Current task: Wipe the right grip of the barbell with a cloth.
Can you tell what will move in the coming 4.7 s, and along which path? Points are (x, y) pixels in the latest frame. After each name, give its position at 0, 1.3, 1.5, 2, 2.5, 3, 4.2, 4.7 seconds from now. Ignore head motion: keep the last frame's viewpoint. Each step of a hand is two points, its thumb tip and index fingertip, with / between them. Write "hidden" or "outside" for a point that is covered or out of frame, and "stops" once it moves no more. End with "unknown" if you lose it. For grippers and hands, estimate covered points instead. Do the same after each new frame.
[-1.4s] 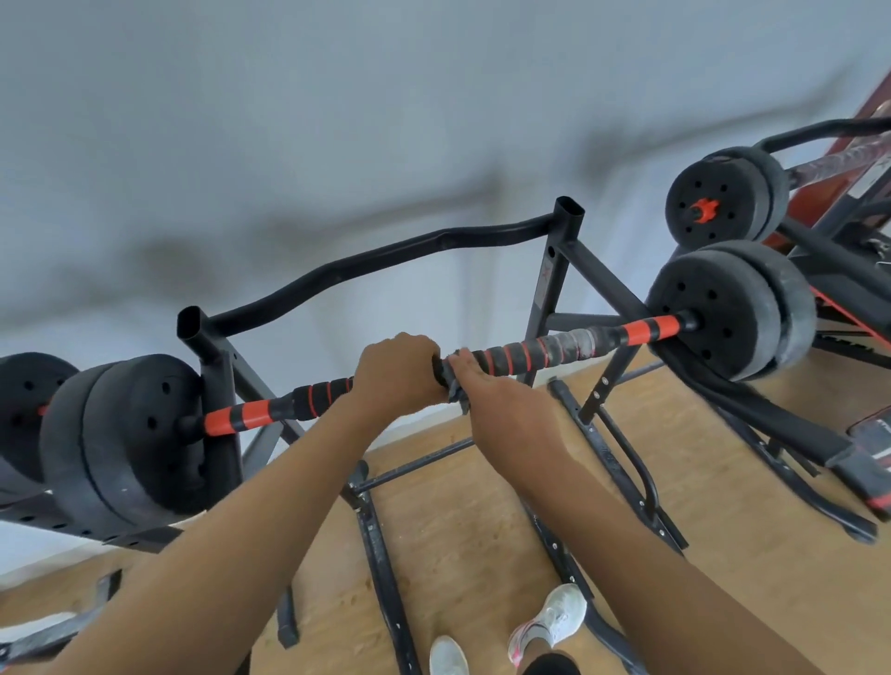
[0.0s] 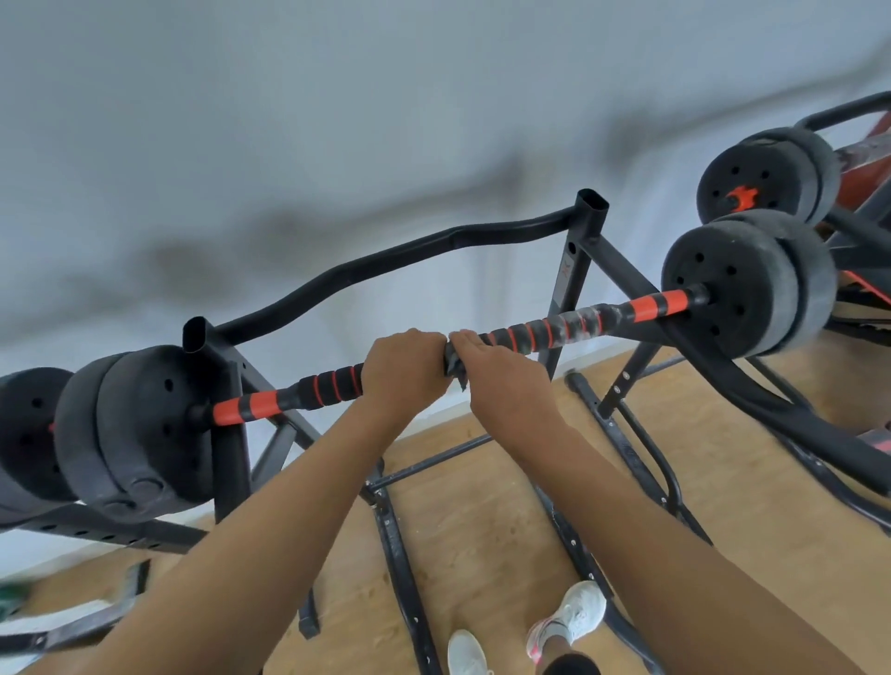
black and orange barbell: (432, 362) (421, 357) (432, 365) (426, 379) (439, 388) (445, 405) (452, 442) (469, 444)
small grey cloth: (455, 360) (457, 323) (464, 336) (471, 358) (470, 359) (483, 379) (480, 402) (552, 357)
left hand: (446, 355)/(429, 361) (456, 358)/(432, 363) (440, 367)/(434, 370) (439, 394)/(425, 387) (453, 400)/(436, 388) (442, 413)/(439, 407) (463, 443)/(449, 443) (501, 452)/(483, 431)
right hand: (495, 373)/(465, 342) (472, 324)/(464, 314) (478, 339)/(472, 329) (492, 361)/(481, 351) (486, 363)/(480, 352) (498, 378)/(493, 372) (510, 406)/(499, 396) (563, 359)/(566, 374)

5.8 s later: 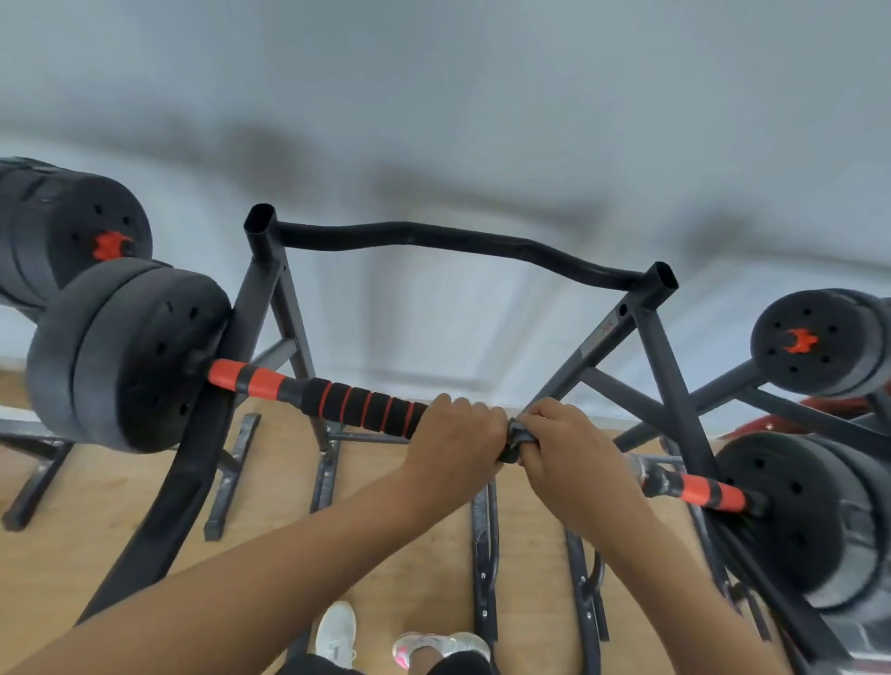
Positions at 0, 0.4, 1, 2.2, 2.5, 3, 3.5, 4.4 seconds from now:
black and orange barbell: (466, 433) (466, 425) (468, 411) (469, 375) (470, 372) (467, 373) (470, 365) (469, 355)
small grey cloth: (518, 437) (516, 439) (516, 420) (510, 380) (511, 381) (507, 380) (507, 368) (507, 364)
left hand: (484, 452)/(471, 446) (505, 433)/(482, 428) (517, 447)/(487, 421) (508, 413)/(476, 392) (487, 371)/(472, 376) (483, 376)/(469, 382) (474, 363)/(467, 369) (492, 373)/(472, 365)
right hand: (527, 433)/(515, 433) (549, 472)/(522, 428) (554, 460)/(521, 412) (540, 407)/(527, 379) (547, 407)/(525, 381) (545, 410)/(521, 380) (542, 390)/(521, 367) (541, 396)/(524, 337)

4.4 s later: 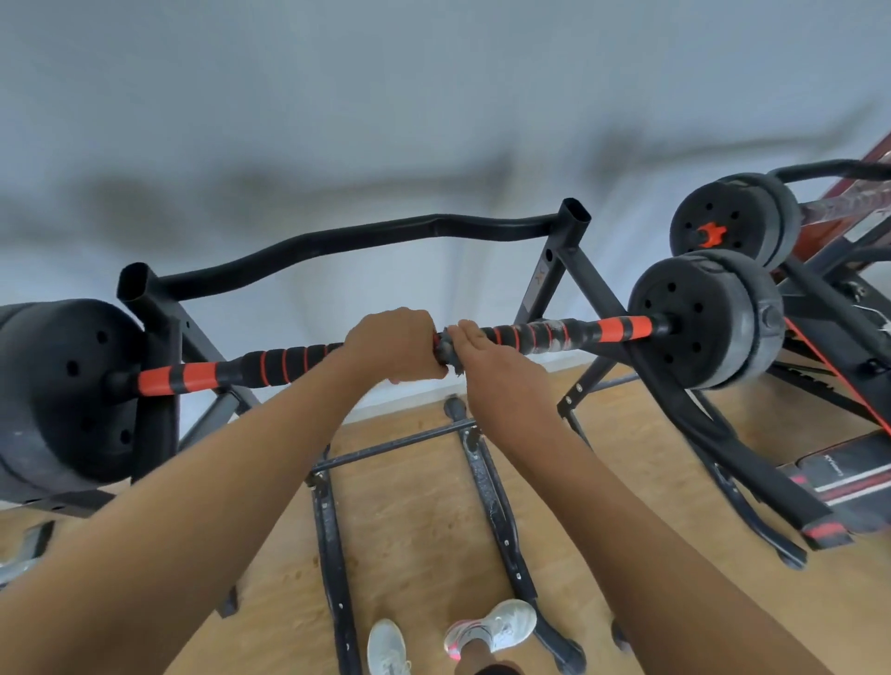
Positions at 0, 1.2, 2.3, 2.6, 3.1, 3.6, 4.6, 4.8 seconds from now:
black and orange barbell: (411, 352) (401, 334) (409, 346) (413, 349) (418, 361) (422, 380) (437, 424) (440, 433)
small grey cloth: (448, 349) (460, 361) (477, 338) (475, 332) (474, 346) (470, 356) (488, 391) (497, 401)
left hand: (439, 361)/(417, 361) (447, 352)/(417, 358) (441, 345)/(419, 342) (442, 337)/(416, 349) (459, 370)/(442, 373) (460, 387)/(450, 385) (469, 417)/(457, 413) (467, 417)/(461, 422)
right hand: (492, 370)/(457, 318) (492, 382)/(450, 345) (482, 338)/(489, 332) (478, 321)/(484, 321) (482, 339)/(484, 336) (486, 347)/(481, 344) (497, 386)/(498, 384) (506, 396)/(508, 395)

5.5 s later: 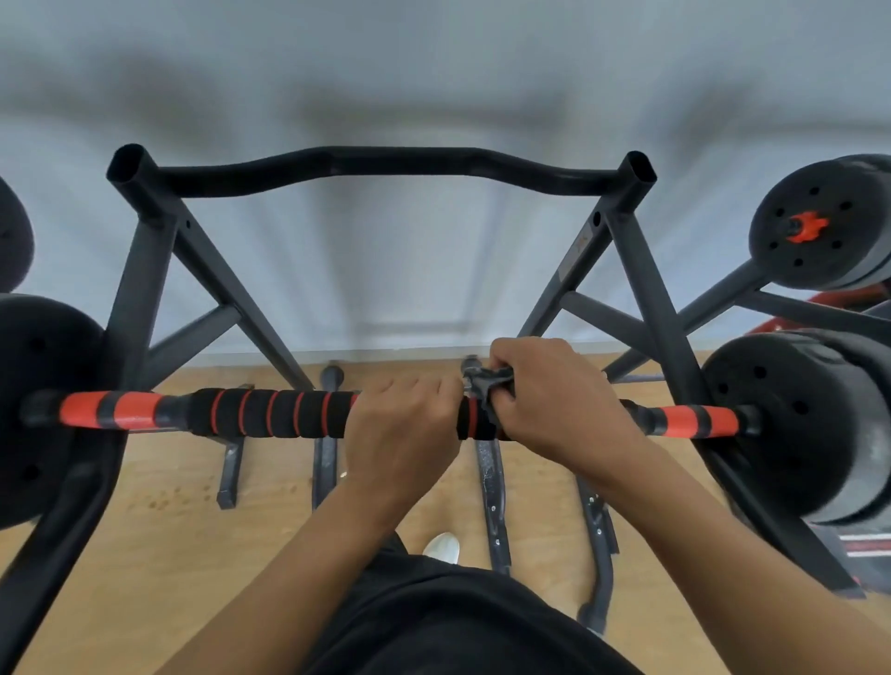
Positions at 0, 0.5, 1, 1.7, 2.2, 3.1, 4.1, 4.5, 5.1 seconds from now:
black and orange barbell: (411, 416) (410, 420) (405, 433) (416, 448) (434, 440) (439, 397) (442, 338) (438, 322) (433, 289)
small grey cloth: (486, 383) (485, 392) (491, 409) (517, 385) (517, 425) (511, 385) (521, 328) (519, 309) (528, 280)
left hand: (432, 398)/(434, 412) (446, 406)/(441, 418) (463, 436)/(445, 419) (465, 455)/(448, 427) (487, 431)/(471, 427) (518, 414)/(477, 395) (486, 357)/(467, 350) (483, 310)/(463, 322) (486, 306)/(461, 301)
right hand: (498, 379)/(504, 385) (497, 388)/(508, 393) (501, 406)/(506, 408) (525, 382)/(525, 402) (542, 432)/(510, 402) (558, 418)/(523, 347) (554, 373)/(528, 328) (546, 341)/(526, 294) (534, 325)/(526, 258)

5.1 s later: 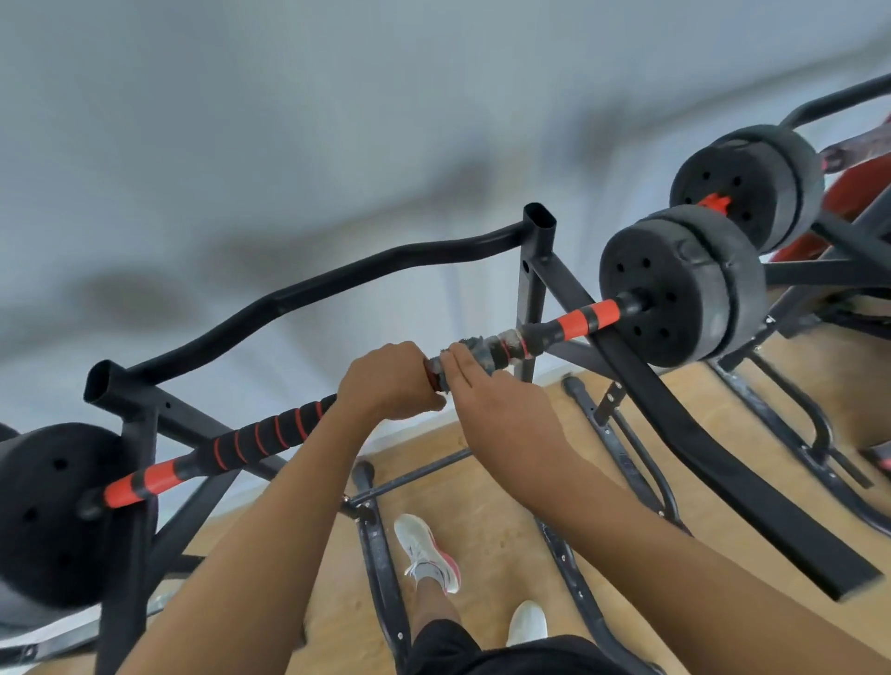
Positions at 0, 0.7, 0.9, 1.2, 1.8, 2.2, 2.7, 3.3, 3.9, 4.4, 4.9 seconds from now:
black and orange barbell: (393, 390) (384, 364) (391, 369) (388, 356) (376, 344) (375, 339) (371, 334) (373, 347) (379, 350) (390, 362) (386, 369)
small grey cloth: (465, 359) (450, 331) (461, 322) (449, 325) (438, 312) (438, 313) (476, 400) (451, 318) (434, 310) (437, 319) (443, 331)
left hand: (446, 387)/(422, 391) (442, 367)/(418, 369) (428, 345)/(420, 356) (437, 348)/(414, 359) (417, 332)/(399, 341) (413, 349)/(398, 349) (429, 332)/(414, 340) (437, 338)/(405, 333) (434, 339)/(408, 335) (438, 341)/(415, 354) (435, 360)/(420, 367)
right hand: (485, 398)/(457, 341) (461, 357)/(444, 322) (462, 353)/(448, 330) (459, 352)/(442, 311) (447, 337)/(432, 296) (450, 350)/(433, 295) (481, 383)/(466, 389) (453, 313)/(461, 311) (438, 299)/(448, 297) (447, 308)/(451, 306) (453, 321)/(452, 318)

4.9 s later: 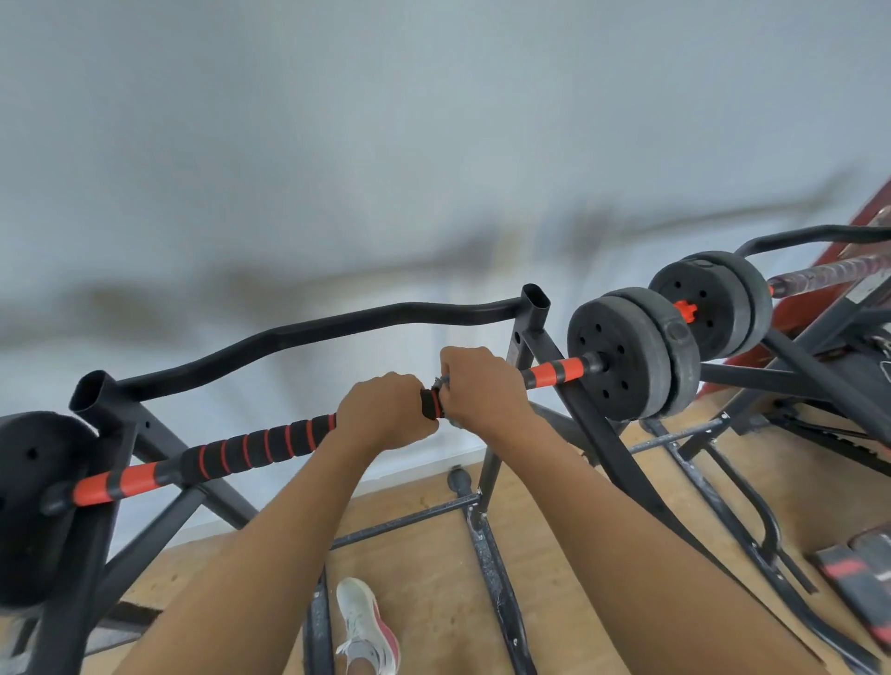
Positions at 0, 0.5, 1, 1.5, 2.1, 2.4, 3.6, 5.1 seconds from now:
black and orange barbell: (379, 416) (381, 433) (385, 453) (386, 479) (402, 501) (412, 519) (418, 577) (417, 603)
small grey cloth: (440, 387) (448, 400) (456, 417) (463, 441) (475, 462) (467, 459) (485, 508) (508, 461)
left hand: (426, 414)/(411, 419) (433, 436)/(418, 440) (435, 462)/(422, 465) (447, 487)/(429, 490) (456, 502)/(440, 500) (463, 512)/(446, 502) (467, 562)/(462, 549) (448, 596)/(457, 554)
right hand: (451, 380)/(451, 377) (461, 398)/(461, 390) (469, 417)/(468, 405) (475, 434)/(474, 425) (481, 452)/(482, 448) (471, 450)/(477, 446) (493, 505)/(491, 497) (498, 442)/(510, 443)

